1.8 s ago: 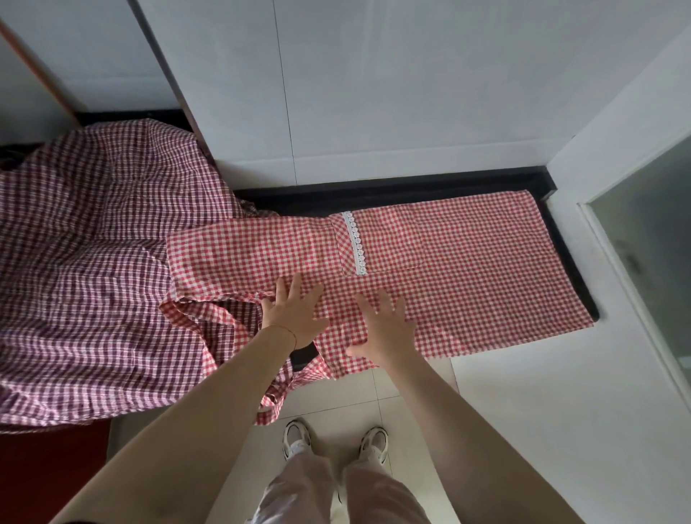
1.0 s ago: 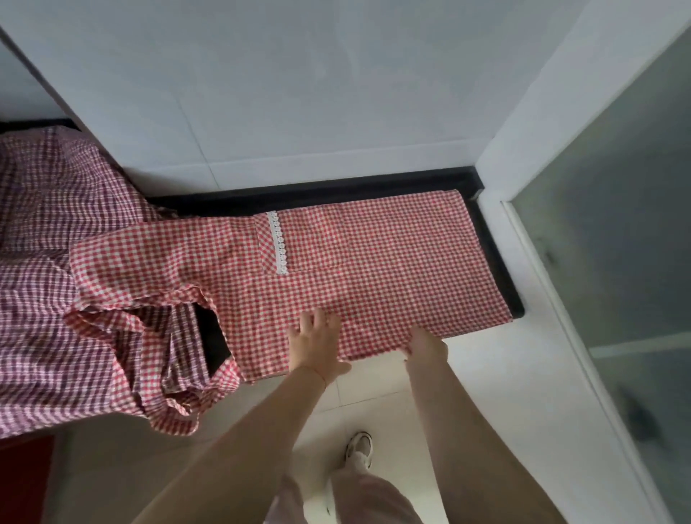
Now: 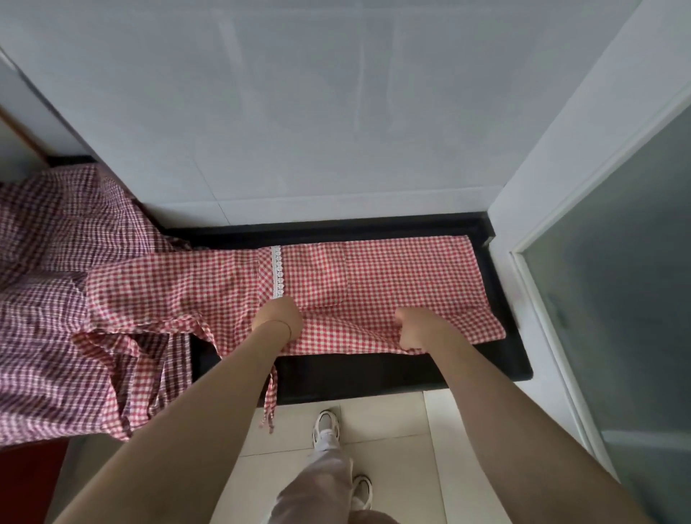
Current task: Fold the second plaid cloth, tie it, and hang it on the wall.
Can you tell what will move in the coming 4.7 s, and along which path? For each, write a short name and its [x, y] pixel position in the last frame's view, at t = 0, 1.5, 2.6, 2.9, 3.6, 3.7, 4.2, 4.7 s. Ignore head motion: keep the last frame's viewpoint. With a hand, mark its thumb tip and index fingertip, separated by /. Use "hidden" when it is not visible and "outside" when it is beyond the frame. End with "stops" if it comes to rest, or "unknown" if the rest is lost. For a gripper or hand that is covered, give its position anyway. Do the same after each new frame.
red and white gingham apron: [302, 294] [301, 297] [289, 303] [294, 304] [311, 312] [300, 314] [284, 309] [276, 312]
left hand: [287, 316]/[287, 317] [275, 263]/[271, 266] [365, 307]/[358, 268] [366, 303]/[359, 267] [276, 318]/[278, 299] [270, 303]/[273, 299] [229, 298]/[226, 270] [263, 312]/[233, 291]
right hand: [405, 337]/[400, 324] [395, 255]/[393, 243] [448, 269]/[454, 255] [381, 308]/[409, 272] [340, 303]/[337, 304] [309, 311]/[304, 303] [271, 318]/[285, 278] [262, 318]/[270, 279]

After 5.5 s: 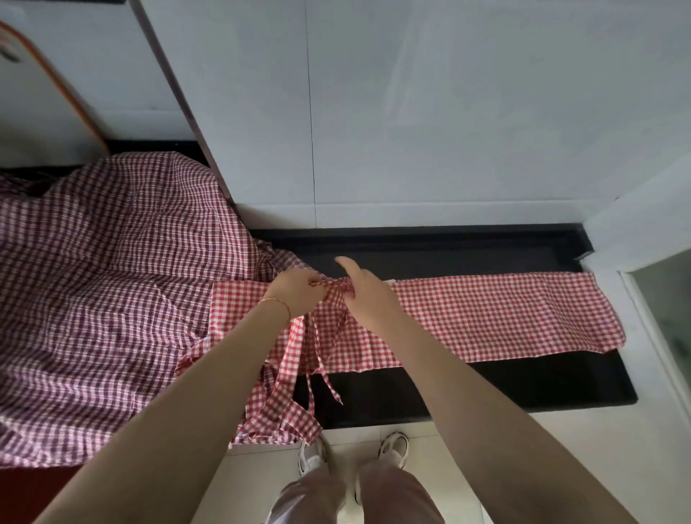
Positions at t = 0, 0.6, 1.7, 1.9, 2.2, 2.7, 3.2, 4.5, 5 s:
red and white gingham apron: [362, 330] [369, 324] [392, 319] [395, 322] [395, 323] [390, 323] [384, 316] [391, 320] [401, 315]
left hand: [320, 284]/[320, 294] [302, 283]/[291, 295] [350, 295]/[347, 301] [353, 293]/[348, 300] [348, 288]/[345, 278] [348, 280]/[341, 276] [384, 324]/[373, 291] [244, 314]/[241, 312] [235, 293]/[230, 294]
right hand: [343, 287]/[337, 261] [367, 266]/[364, 264] [403, 207]/[405, 203] [460, 233]/[460, 236] [458, 233]/[479, 234] [422, 285]/[425, 284] [387, 323]/[391, 301] [381, 325]/[384, 301] [349, 302]/[350, 283]

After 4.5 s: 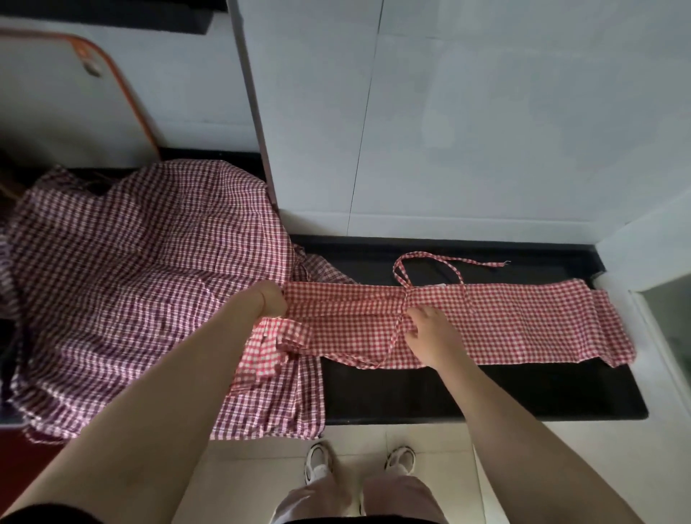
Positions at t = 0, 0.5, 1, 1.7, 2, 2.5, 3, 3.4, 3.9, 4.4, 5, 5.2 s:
red and white gingham apron: [416, 324] [427, 319] [421, 321] [421, 322] [420, 323] [415, 321] [421, 317] [481, 317] [496, 316] [491, 322] [488, 324] [497, 316]
left hand: [281, 310]/[276, 309] [274, 290]/[269, 291] [257, 281]/[251, 275] [282, 293]/[275, 309] [264, 291]/[236, 271] [284, 296]/[279, 303] [300, 313]/[303, 283] [352, 273]/[357, 285] [362, 330]/[353, 299] [401, 320]/[391, 288] [416, 328]/[394, 286] [417, 337]/[396, 288]
right hand: [405, 329]/[407, 307] [376, 305]/[378, 287] [349, 318]/[349, 287] [352, 322]/[354, 292] [346, 313]/[349, 293] [292, 297]/[291, 298] [279, 268]/[304, 279] [400, 310]/[401, 307] [445, 299]/[448, 304] [471, 329]/[467, 313] [486, 317]/[494, 313] [445, 301]/[438, 294]

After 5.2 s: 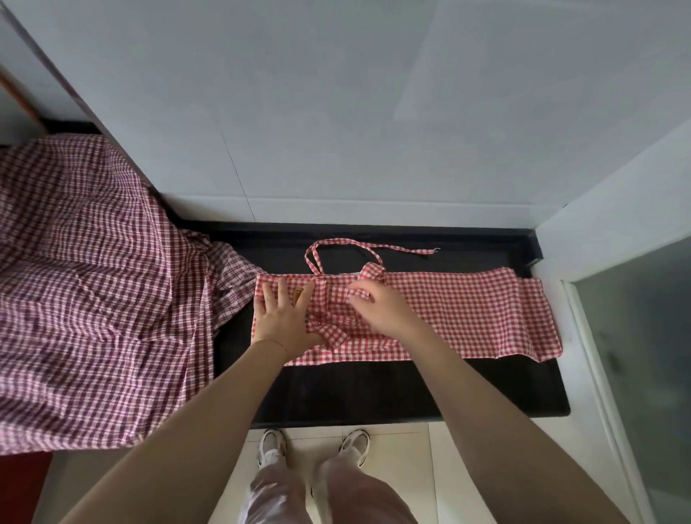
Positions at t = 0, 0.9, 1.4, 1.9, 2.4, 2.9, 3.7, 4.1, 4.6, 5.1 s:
left hand: [326, 334]/[308, 280] [329, 337]/[309, 279] [329, 335]/[306, 279] [391, 330]/[392, 316] [373, 313]/[376, 308] [374, 337]/[371, 340] [369, 358]/[355, 338] [362, 342]/[341, 342] [393, 341]/[389, 326] [398, 309]/[385, 339]
right hand: [352, 296]/[350, 287] [399, 321]/[409, 308] [401, 317]/[411, 313] [414, 314]/[402, 301] [407, 317]/[404, 308] [412, 333]/[405, 336] [401, 332]/[404, 330] [407, 308]/[406, 314] [398, 305]/[401, 311] [403, 320]/[374, 287]

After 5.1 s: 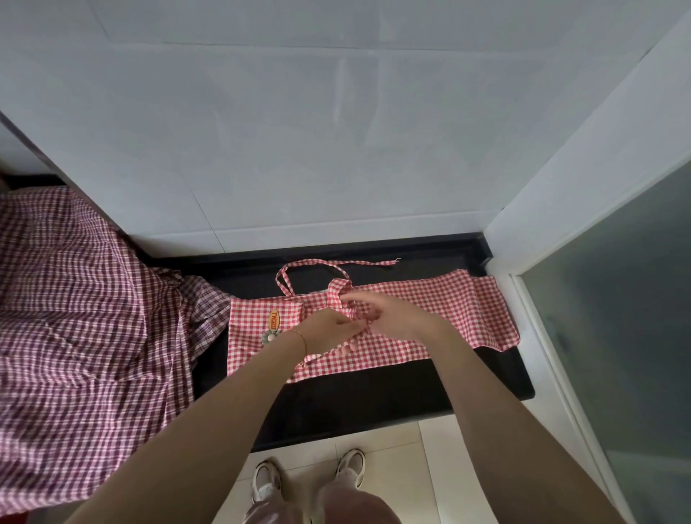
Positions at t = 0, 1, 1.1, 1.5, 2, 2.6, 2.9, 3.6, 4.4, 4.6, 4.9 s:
left hand: [364, 317]/[356, 346] [290, 359]/[276, 321] [275, 368]/[271, 331] [256, 367]/[268, 344] [241, 347]/[225, 352] [218, 359]/[216, 347] [222, 354]/[217, 345] [247, 357]/[230, 362] [275, 352]/[262, 313] [275, 346]/[265, 316] [305, 330]/[277, 308]
right hand: [371, 326]/[342, 299] [342, 339]/[355, 304] [346, 339]/[354, 302] [359, 342]/[357, 323] [345, 345]/[353, 301] [327, 333]/[338, 317] [301, 320]/[315, 305] [318, 333]/[328, 323] [328, 317]/[333, 305] [345, 300]/[356, 285] [372, 274]/[377, 250]

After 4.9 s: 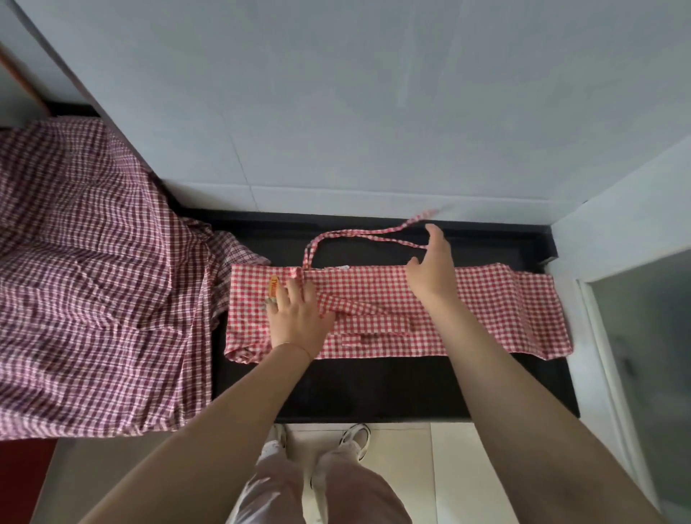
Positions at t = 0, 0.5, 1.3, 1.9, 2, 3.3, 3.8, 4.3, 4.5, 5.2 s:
red and white gingham apron: [394, 311] [377, 308] [395, 315] [351, 321] [327, 319] [335, 322] [340, 320] [341, 318] [342, 320] [342, 324]
left hand: [333, 308]/[306, 279] [417, 329]/[407, 296] [431, 305]/[421, 290] [300, 301]/[295, 301] [278, 292]/[278, 291] [258, 308]/[260, 319] [288, 317]/[288, 288] [333, 351]/[318, 298] [330, 355]/[316, 300] [351, 331]/[327, 278]
right hand: [414, 258]/[424, 231] [502, 323]/[544, 315] [520, 276]/[524, 277] [301, 313]/[299, 314] [325, 306]/[327, 309] [411, 300]/[424, 311] [440, 304]/[440, 303] [420, 349]/[428, 345] [433, 358]/[440, 363] [401, 274]/[407, 297]

